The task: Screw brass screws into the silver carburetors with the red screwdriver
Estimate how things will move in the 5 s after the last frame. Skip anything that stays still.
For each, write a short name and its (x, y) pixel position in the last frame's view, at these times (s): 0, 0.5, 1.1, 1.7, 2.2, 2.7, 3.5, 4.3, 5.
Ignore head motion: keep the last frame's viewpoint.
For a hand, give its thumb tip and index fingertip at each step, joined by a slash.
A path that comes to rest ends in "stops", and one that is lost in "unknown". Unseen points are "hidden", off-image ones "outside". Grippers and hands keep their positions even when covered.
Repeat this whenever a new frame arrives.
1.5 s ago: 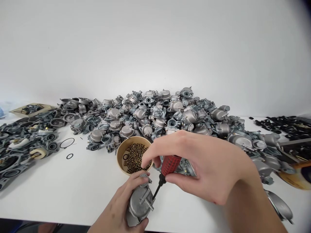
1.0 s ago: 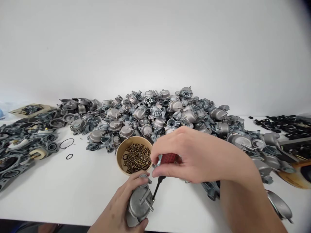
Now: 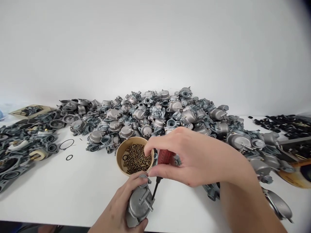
red-handled screwdriver: (162, 164) (160, 162) (160, 164) (158, 167) (159, 169) (160, 169) (164, 169) stops
left hand: (139, 216)/(142, 181) (140, 215)/(143, 180) (135, 218)/(143, 181) stops
right hand: (149, 175)/(151, 166) (151, 164)/(149, 161) (151, 170)/(148, 165) (155, 172)/(146, 176) (163, 175)/(144, 177) (153, 182)/(151, 169) (153, 175)/(172, 170) (160, 171)/(173, 171) (155, 177)/(170, 176)

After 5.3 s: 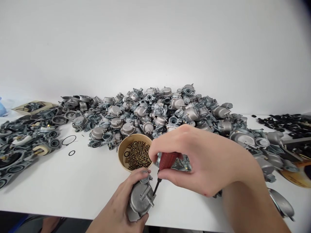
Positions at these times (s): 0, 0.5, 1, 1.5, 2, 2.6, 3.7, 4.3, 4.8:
red-handled screwdriver: (165, 166) (164, 164) (166, 162) (167, 161) (167, 161) (165, 163) (159, 171) stops
right hand: (161, 173)/(158, 171) (156, 167)/(150, 168) (156, 165)/(168, 170) (163, 160)/(172, 167) (164, 160)/(172, 168) (152, 167)/(162, 168) (162, 176)/(132, 174) (163, 176)/(153, 186) (161, 172)/(153, 184)

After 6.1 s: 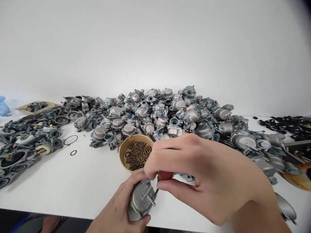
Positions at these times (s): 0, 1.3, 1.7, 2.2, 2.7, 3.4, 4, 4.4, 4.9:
right hand: (167, 176)/(156, 187) (164, 177)/(152, 184) (164, 175)/(153, 182) (165, 173)/(159, 182) (160, 179)/(154, 187) (164, 178)/(161, 186) (166, 177)/(160, 186) stops

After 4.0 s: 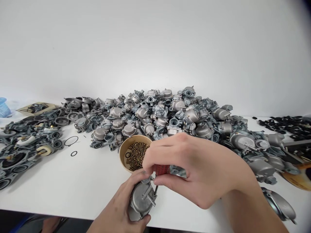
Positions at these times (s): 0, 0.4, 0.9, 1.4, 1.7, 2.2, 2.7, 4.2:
red-handled screwdriver: (161, 170) (163, 170) (163, 170) (158, 168) (158, 168) (157, 168) (158, 165) (160, 162)
right hand: (164, 176)/(158, 184) (164, 174)/(157, 181) (164, 173)/(157, 181) (158, 172)/(154, 178) (157, 174)/(155, 179) (157, 176)/(155, 181) (154, 172)/(158, 174) (150, 172)/(157, 168)

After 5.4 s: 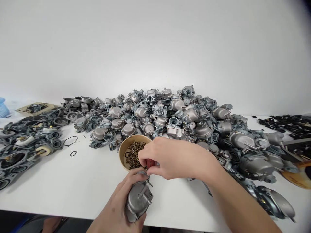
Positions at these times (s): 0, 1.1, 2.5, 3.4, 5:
red-handled screwdriver: (151, 163) (168, 166) (174, 171) (167, 168) (153, 181)
brass screw: (146, 169) (154, 186) (151, 196) hidden hidden
right hand: (151, 169)/(152, 171) (165, 172)/(171, 175) (169, 178)/(175, 186) (166, 174)/(165, 178) (140, 180)/(161, 185)

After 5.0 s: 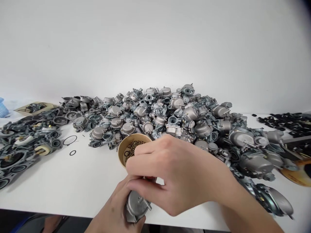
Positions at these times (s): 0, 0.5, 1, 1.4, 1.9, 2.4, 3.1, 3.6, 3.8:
red-handled screwdriver: (150, 179) (150, 176) (149, 172) (154, 169) hidden hidden (135, 161) (135, 159) (134, 167)
right hand: (138, 179)/(159, 184) (120, 195)/(146, 200) (138, 162)/(154, 174) (146, 167)/(147, 175) (124, 169)/(149, 176) (127, 171)/(146, 182) (124, 151)/(136, 165) (125, 150)/(136, 162) (125, 156)/(133, 170)

